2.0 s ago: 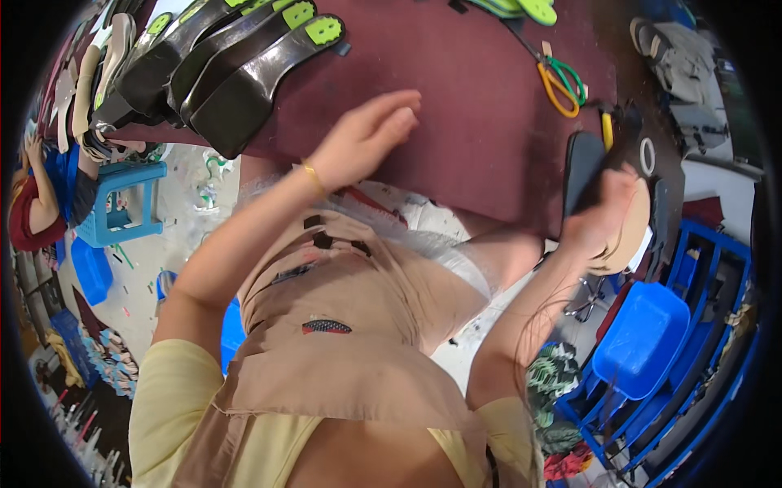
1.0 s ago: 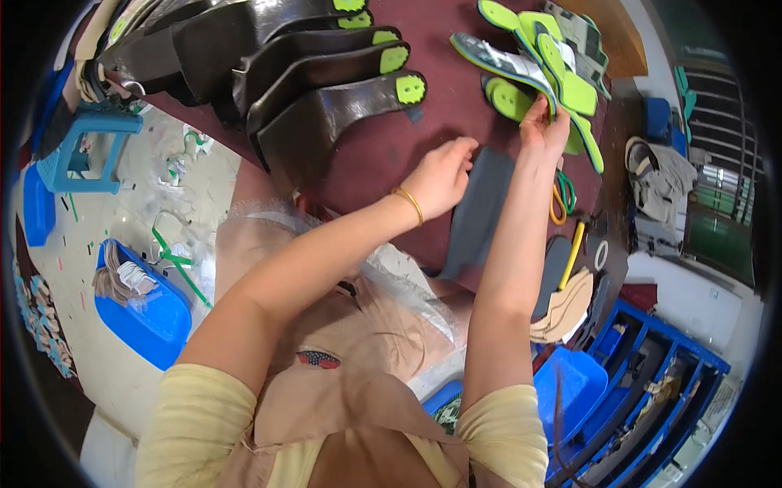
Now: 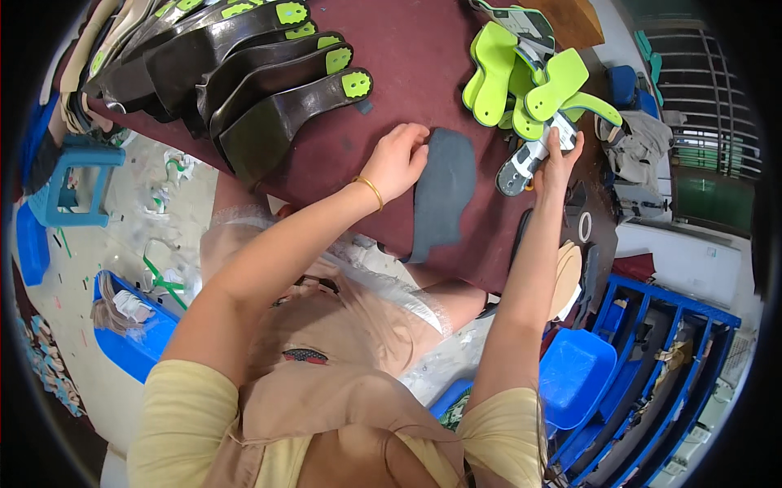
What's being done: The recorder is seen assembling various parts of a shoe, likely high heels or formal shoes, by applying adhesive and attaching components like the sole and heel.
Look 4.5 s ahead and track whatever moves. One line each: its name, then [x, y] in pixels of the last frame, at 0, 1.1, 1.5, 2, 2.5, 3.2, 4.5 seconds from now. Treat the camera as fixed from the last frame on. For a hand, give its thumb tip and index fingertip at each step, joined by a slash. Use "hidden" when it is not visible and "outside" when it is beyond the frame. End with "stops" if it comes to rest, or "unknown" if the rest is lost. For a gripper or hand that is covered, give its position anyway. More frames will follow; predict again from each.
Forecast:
dark leather cover with grey backing: [444, 189] [444, 189] [444, 189] [447, 190] [433, 207] [420, 223] [449, 229]
green insole with white and grey underside: [538, 149] [554, 128] [535, 143] stops
green insole with white and grey underside: [519, 22] [601, 73] [575, 180] [525, 225] [468, 223] [455, 217] [464, 240]
left hand: [422, 145]/[426, 132] [598, 68]/[607, 52] [519, 167]/[522, 170] [441, 148]/[430, 125] [436, 173]/[455, 182] [433, 159]/[479, 188] [430, 251]/[428, 265]
right hand: [552, 131]/[576, 133] [489, 114]/[505, 108] [594, 228]/[552, 145] [540, 229]/[510, 216] [422, 261]/[456, 238] [409, 258]/[444, 231] [493, 238]/[493, 212]

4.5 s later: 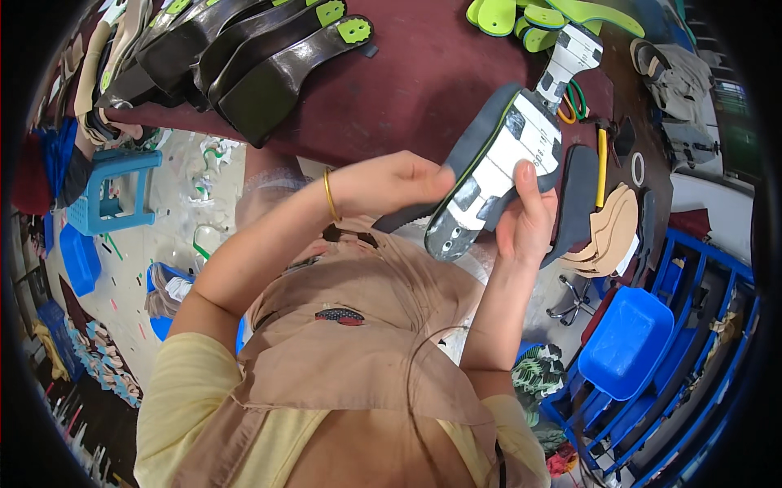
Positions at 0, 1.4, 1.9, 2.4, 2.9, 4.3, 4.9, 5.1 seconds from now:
dark leather cover with grey backing: [468, 152] [395, 93] [410, 116] [423, 112] [433, 134] [409, 74] [510, 177] [488, 162]
green insole with white and grey underside: [495, 171] [426, 94] [435, 124] [455, 111] [469, 132] [484, 156] [494, 179] [487, 182]
left hand: [455, 183]/[459, 203] [463, 110]/[471, 103] [440, 111]/[463, 126] [469, 137]/[475, 152] [479, 163]/[484, 163] [472, 127]/[491, 129] [481, 184]/[477, 157] [472, 188]/[461, 163]
right hand: [528, 165]/[527, 139] [466, 155]/[461, 128] [477, 123]/[472, 152] [489, 135]/[479, 161] [516, 134]/[481, 142] [527, 173]/[528, 174] [552, 197]/[554, 188] [546, 215]/[546, 211]

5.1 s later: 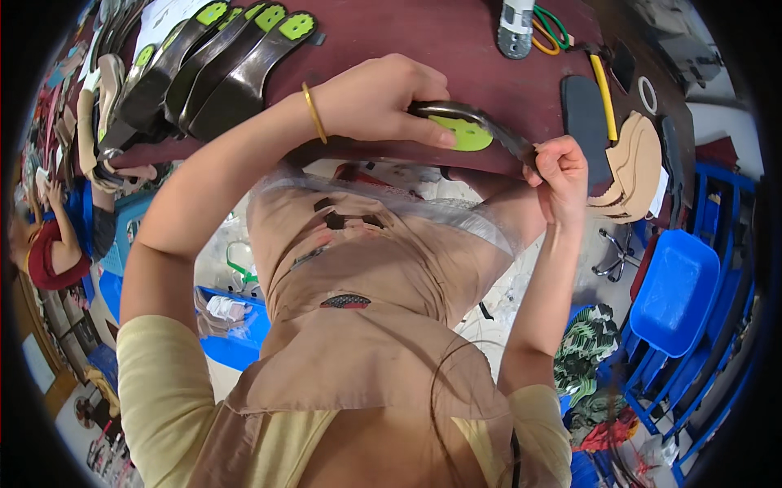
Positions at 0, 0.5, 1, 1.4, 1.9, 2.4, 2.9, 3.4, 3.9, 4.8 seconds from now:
dark leather cover with grey backing: [470, 115] [380, 190] [358, 195] [354, 203] [336, 222] [355, 215] [361, 189] [362, 183] [386, 188] [385, 107]
green insole with white and grey underside: [458, 131] [418, 112] [392, 101] [346, 81] [371, 71] [360, 92] [346, 73] [358, 73] [386, 78] [399, 165]
scissors with yellow and green handles: [547, 29] [547, 29] [547, 29] [550, 31] [447, 141] [438, 124] [443, 37] stops
left hand: [441, 141]/[426, 118] [431, 114]/[421, 118] [414, 111]/[412, 115] [358, 82]/[364, 106] [372, 77]/[389, 101] [367, 96]/[383, 112] [350, 77]/[383, 83] [353, 65]/[386, 70] [384, 106]/[402, 94] [383, 119]/[434, 149]
right hand: [543, 155]/[543, 151] [453, 131]/[446, 132] [467, 93]/[464, 91] [550, 34]/[564, 14] [423, 206]/[443, 107] [431, 131]/[445, 100] [389, 113]/[379, 99] [414, 87]/[411, 98] [405, 99]/[411, 105] [405, 116]/[411, 96]

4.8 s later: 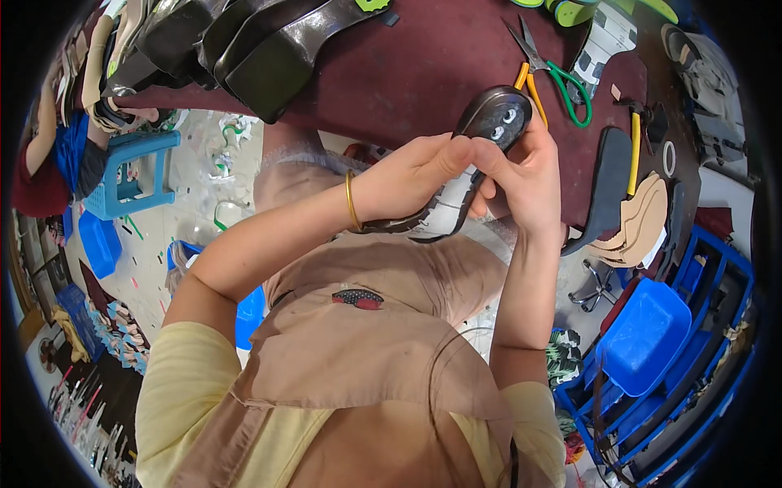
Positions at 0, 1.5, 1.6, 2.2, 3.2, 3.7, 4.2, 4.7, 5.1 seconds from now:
dark leather cover with grey backing: [479, 128] [376, 115] [374, 115] [307, 47] stops
green insole with white and grey underside: [462, 183] [486, 108] [485, 108] [388, 7] stops
scissors with yellow and green handles: [542, 71] [561, 88] [560, 87] [444, 61] [549, 82] stops
dark leather cover with grey backing: [607, 183] [607, 183] [607, 183] [607, 183] [607, 183] [607, 183] [616, 171] [611, 165] [611, 173]
left hand: [475, 140]/[497, 176] [475, 126]/[470, 72] [467, 124]/[461, 71] [369, 94]/[344, 42] [268, 25]/outside [293, 18]/outside [391, 191]/[403, 169] [538, 187]/[545, 178] [593, 164]/[609, 157]
right hand: [482, 136]/[486, 114] [587, 113]/[558, 103] [581, 111]/[551, 102] [467, 73]/[435, 82] [475, 93]/[493, 74] [494, 96]/[501, 87] [599, 148]/[610, 151] [608, 156]/[611, 159] [605, 154]/[610, 157]

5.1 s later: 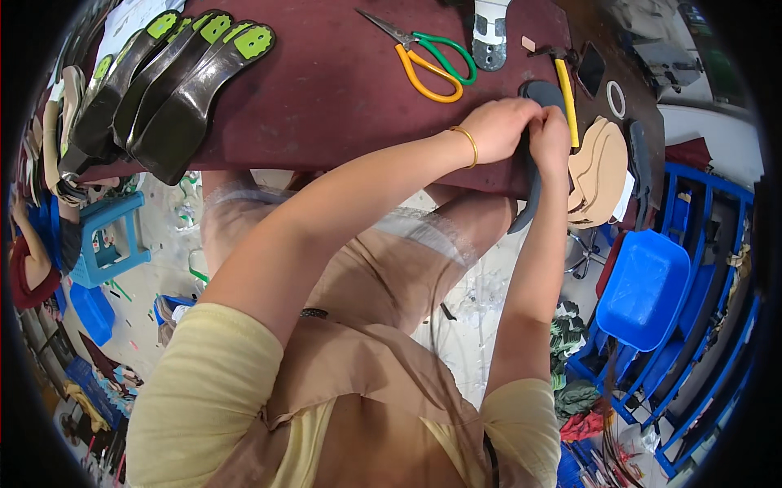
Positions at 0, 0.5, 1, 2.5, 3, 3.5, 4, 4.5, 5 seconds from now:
green insole with white and grey underside: [490, 24] [490, 24] [490, 24] [319, 82] [314, 88] [334, 85] [336, 79] [308, 93] [320, 93]
dark leather cover with grey backing: [538, 128] [630, 290] [653, 340] [283, 102] stops
left hand: [517, 125]/[534, 112] [531, 152]/[540, 132] [504, 163]/[512, 124] [292, 35]/[348, 17] [301, 49]/[343, 30] [340, 73]/[372, 54] [349, 68]/[378, 56] [289, 34]/[331, 28] [325, 42]/[361, 41]
right hand: [534, 112]/[542, 113] [628, 297]/[626, 307] [632, 311]/[642, 306] [379, 163]/[385, 155] [375, 163]/[382, 164] [371, 161]/[371, 152] [373, 157]/[376, 154] [400, 210]/[413, 215] [367, 179]/[372, 175]

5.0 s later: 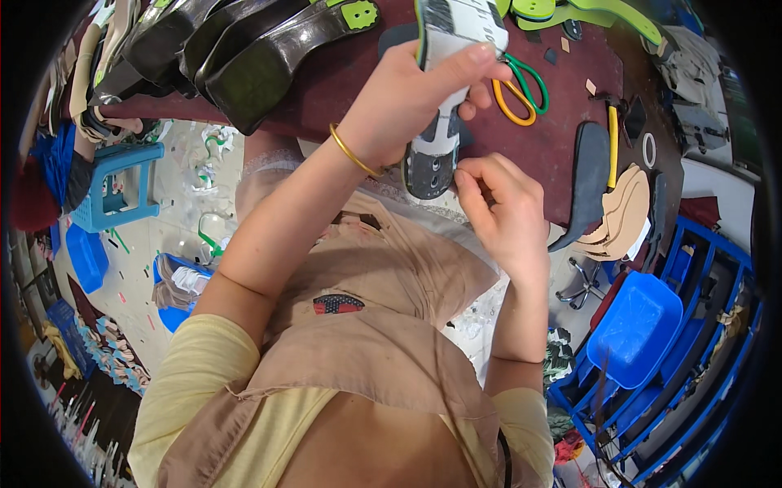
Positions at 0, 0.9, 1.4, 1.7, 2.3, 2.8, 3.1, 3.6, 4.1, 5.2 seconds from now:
green insole with white and grey underside: [446, 88] [504, 131] [533, 143] [554, 148] [582, 159] [581, 151] [583, 168] [578, 180] [571, 191] [597, 201]
left hand: [493, 51]/[503, 58] [520, 90]/[511, 98] [474, 177]/[463, 167] [448, 253]/[450, 246] [499, 176]/[504, 170] [485, 180]/[492, 172] [492, 252]/[471, 233] [534, 190]/[512, 204] [540, 185]/[516, 203] [503, 203]/[511, 195]
right hand: [463, 179]/[468, 177] [496, 138]/[495, 122] [519, 151]/[518, 141] [551, 151]/[547, 140] [578, 172]/[577, 149] [559, 160]/[571, 143] [610, 172]/[591, 151] [592, 184]/[575, 166] [591, 197]/[576, 177] [596, 205]/[594, 192]

